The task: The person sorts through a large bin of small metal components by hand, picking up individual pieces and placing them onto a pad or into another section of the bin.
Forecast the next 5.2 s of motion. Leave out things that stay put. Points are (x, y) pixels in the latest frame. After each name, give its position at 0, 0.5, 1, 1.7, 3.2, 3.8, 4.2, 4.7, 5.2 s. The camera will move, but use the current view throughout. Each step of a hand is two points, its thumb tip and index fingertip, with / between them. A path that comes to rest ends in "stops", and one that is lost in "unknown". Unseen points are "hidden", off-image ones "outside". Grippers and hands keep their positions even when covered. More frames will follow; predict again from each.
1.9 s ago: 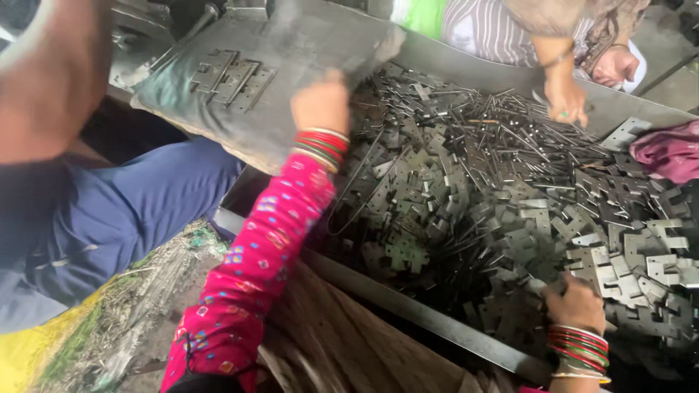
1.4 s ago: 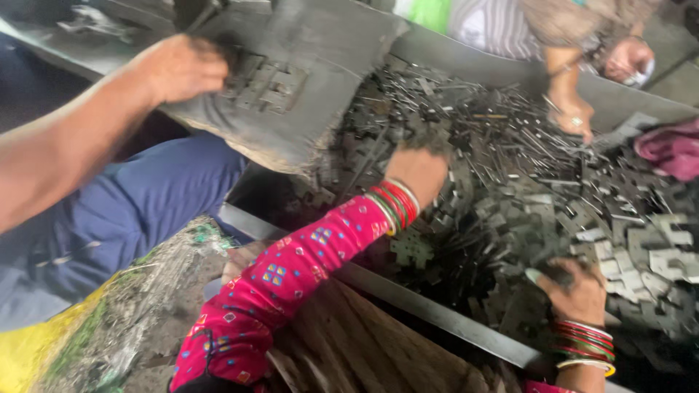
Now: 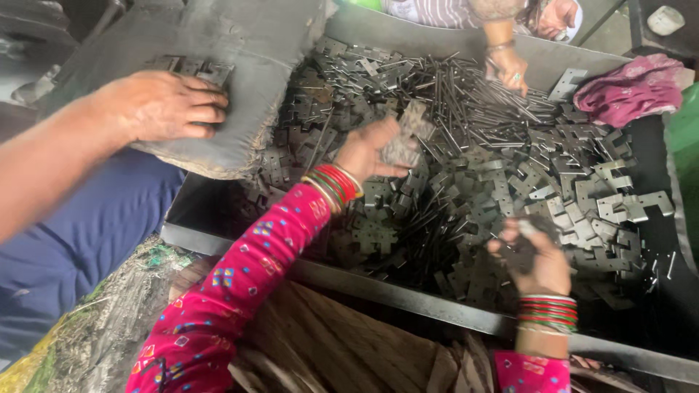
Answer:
notched steel hinge leaf: (406, 134) (411, 170) (313, 140) (166, 97) (166, 97) (166, 97) hidden hidden hidden
notched steel hinge leaf: (524, 247) (470, 224) hidden hidden hidden hidden hidden hidden hidden
steel hinge with pin: hidden hidden hidden hidden (244, 73) (171, 85) stops
notched steel hinge leaf: hidden hidden hidden hidden (509, 241) (523, 212) (569, 233) hidden hidden
left hand: (388, 124)/(404, 128) (393, 178)/(392, 167) (245, 71)/(220, 36) (413, 186)/(410, 179) (260, 93)/(259, 92) (392, 194)/(393, 193) (380, 190)/(379, 186) (391, 197)/(388, 191) (388, 138)/(390, 128)
right hand: (525, 221)/(515, 217) (454, 229)/(460, 213) (460, 193)/(462, 185) (512, 200)/(502, 191) (506, 253)/(510, 229) (543, 223)/(540, 212) (617, 230)/(572, 218) (427, 242)/(425, 236) (474, 223)/(478, 216)

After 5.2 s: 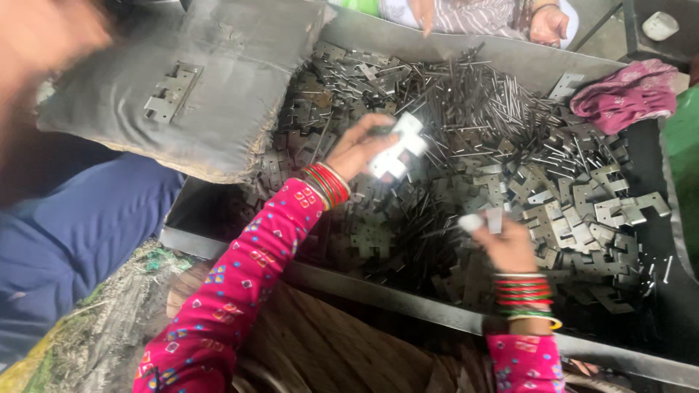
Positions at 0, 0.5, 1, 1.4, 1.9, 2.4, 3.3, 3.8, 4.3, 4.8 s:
notched steel hinge leaf: (398, 146) (446, 227) (328, 147) (221, 74) (221, 74) hidden hidden hidden hidden hidden
notched steel hinge leaf: hidden hidden hidden hidden (412, 213) (402, 169) (444, 232) (322, 147) (212, 71) (212, 71)
notched steel hinge leaf: hidden hidden hidden (478, 263) (556, 251) hidden hidden hidden hidden hidden
notched steel hinge leaf: hidden hidden hidden hidden hidden hidden hidden (441, 230) (544, 227) (535, 219)
left hand: (389, 141)/(391, 131) (435, 239)/(428, 218) (217, 73)/(208, 63) (421, 257)/(407, 247) (417, 196)/(416, 200) (406, 171)/(404, 162) (446, 242)/(433, 216) (211, 76)/(210, 73) (391, 249)/(390, 244) (378, 223)/(379, 217)
right hand: (473, 227)/(477, 220) (450, 214)/(429, 218) (488, 271)/(498, 257) (486, 267)/(488, 255) (585, 241)/(579, 238) (435, 261)/(439, 244) (462, 223)/(436, 221) (450, 251)/(470, 239) (577, 233)/(567, 218) (587, 225)/(565, 222)

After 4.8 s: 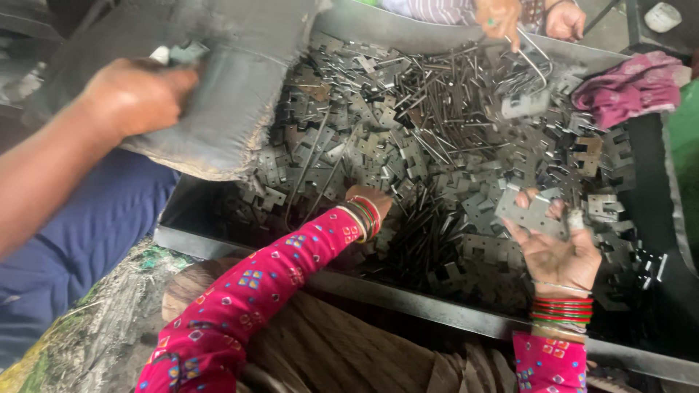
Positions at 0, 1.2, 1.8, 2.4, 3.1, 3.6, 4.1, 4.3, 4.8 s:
notched steel hinge leaf: (532, 212) (454, 242) hidden hidden hidden hidden hidden hidden hidden
notched steel hinge leaf: hidden (436, 192) (234, 48) (202, 87) stops
notched steel hinge leaf: hidden hidden hidden hidden (427, 191) (414, 158) (406, 157) (411, 150) (407, 156)
notched steel hinge leaf: hidden hidden hidden hidden hidden (494, 206) (510, 201) (515, 229) (468, 209)
left hand: (374, 218)/(375, 212) (449, 206)/(448, 194) (227, 71)/(226, 68) (392, 236)/(389, 234) (421, 166)/(424, 185) (407, 158)/(407, 158) (401, 152)/(402, 149) (411, 148)/(410, 148) (394, 168)/(393, 151)
right hand: (584, 217)/(562, 214) (479, 220)/(460, 218) (508, 253)/(522, 241) (507, 245)/(515, 222) (450, 216)/(461, 212) (465, 207)/(477, 205) (483, 197)/(488, 193) (531, 196)/(514, 202) (454, 211)/(463, 202)

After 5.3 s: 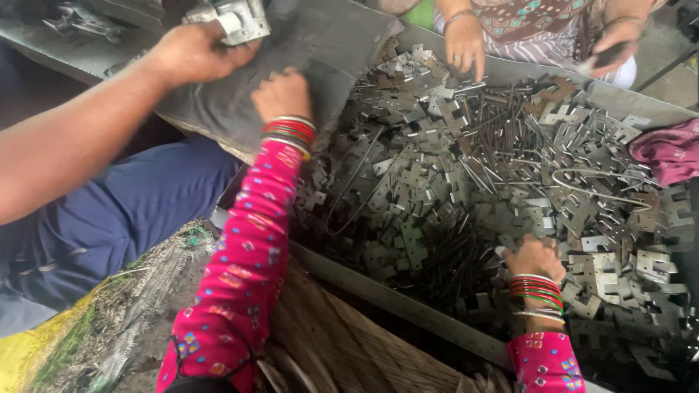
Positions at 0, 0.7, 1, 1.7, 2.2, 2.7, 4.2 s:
notched steel hinge leaf: (383, 135) (281, 84) (281, 84) hidden hidden hidden hidden
notched steel hinge leaf: hidden (429, 213) (431, 211) (449, 205) (452, 211) (477, 219) (296, 71)
notched steel hinge leaf: hidden hidden hidden hidden (533, 235) (502, 262) hidden
left hand: (299, 72)/(294, 68) (428, 246)/(425, 243) (428, 240)/(424, 240) (456, 199)/(451, 200) (460, 203)/(456, 205) (489, 236)/(480, 225) (422, 259)/(421, 257)
right hand: (502, 251)/(524, 244) (614, 258)/(598, 258) (494, 256)/(517, 262) (492, 252)/(511, 257) (509, 238)/(523, 242) (521, 243)/(503, 243) (521, 256)/(529, 244)

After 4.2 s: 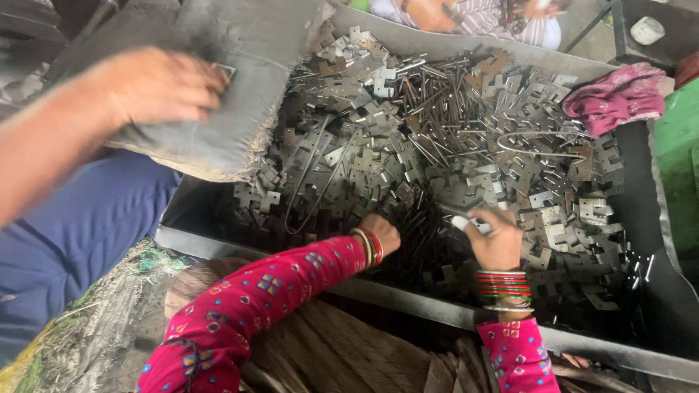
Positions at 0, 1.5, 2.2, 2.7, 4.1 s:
notched steel hinge leaf: hidden (419, 179) (236, 52) (206, 86) (206, 86)
left hand: (384, 244)/(383, 243) (424, 179)/(414, 163) (230, 73)/(227, 69) (397, 176)/(395, 175) (411, 183)/(417, 169)
right hand: (470, 224)/(476, 212) (487, 211)/(474, 208) (451, 248)/(451, 223) (491, 224)/(491, 207) (491, 227)/(480, 228)

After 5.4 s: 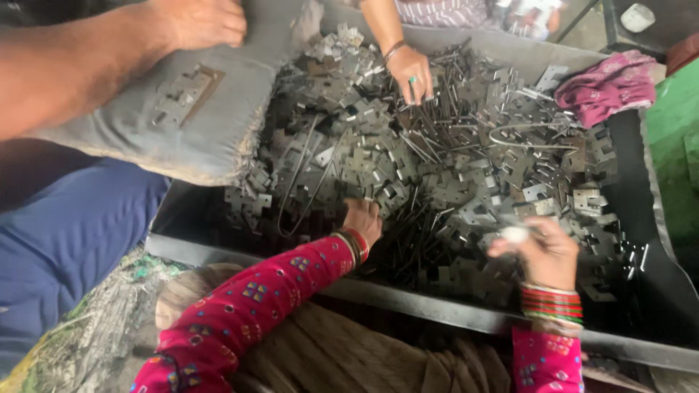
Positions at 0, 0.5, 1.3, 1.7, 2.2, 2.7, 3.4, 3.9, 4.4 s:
notched steel hinge leaf: hidden (390, 211) (404, 163) (412, 197) (310, 151) (186, 94) stops
notched steel hinge leaf: hidden (539, 227) (492, 236) (438, 227) hidden hidden hidden hidden hidden
notched steel hinge leaf: hidden hidden hidden hidden hidden hidden (385, 173) (388, 174) (383, 156)
left hand: (377, 226)/(377, 219) (389, 197)/(387, 197) (394, 177)/(396, 156) (404, 204)/(402, 196) (197, 75)/(184, 54) (353, 221)/(349, 221) (378, 171)/(376, 160) (389, 167)/(385, 165) (383, 147)/(381, 147)
right hand: (516, 239)/(519, 226) (522, 226)/(513, 211) (495, 217)/(484, 213) (432, 226)/(436, 215) (493, 250)/(494, 221) (547, 216)/(556, 208) (465, 227)/(466, 217) (452, 211)/(460, 204) (497, 197)/(497, 195)

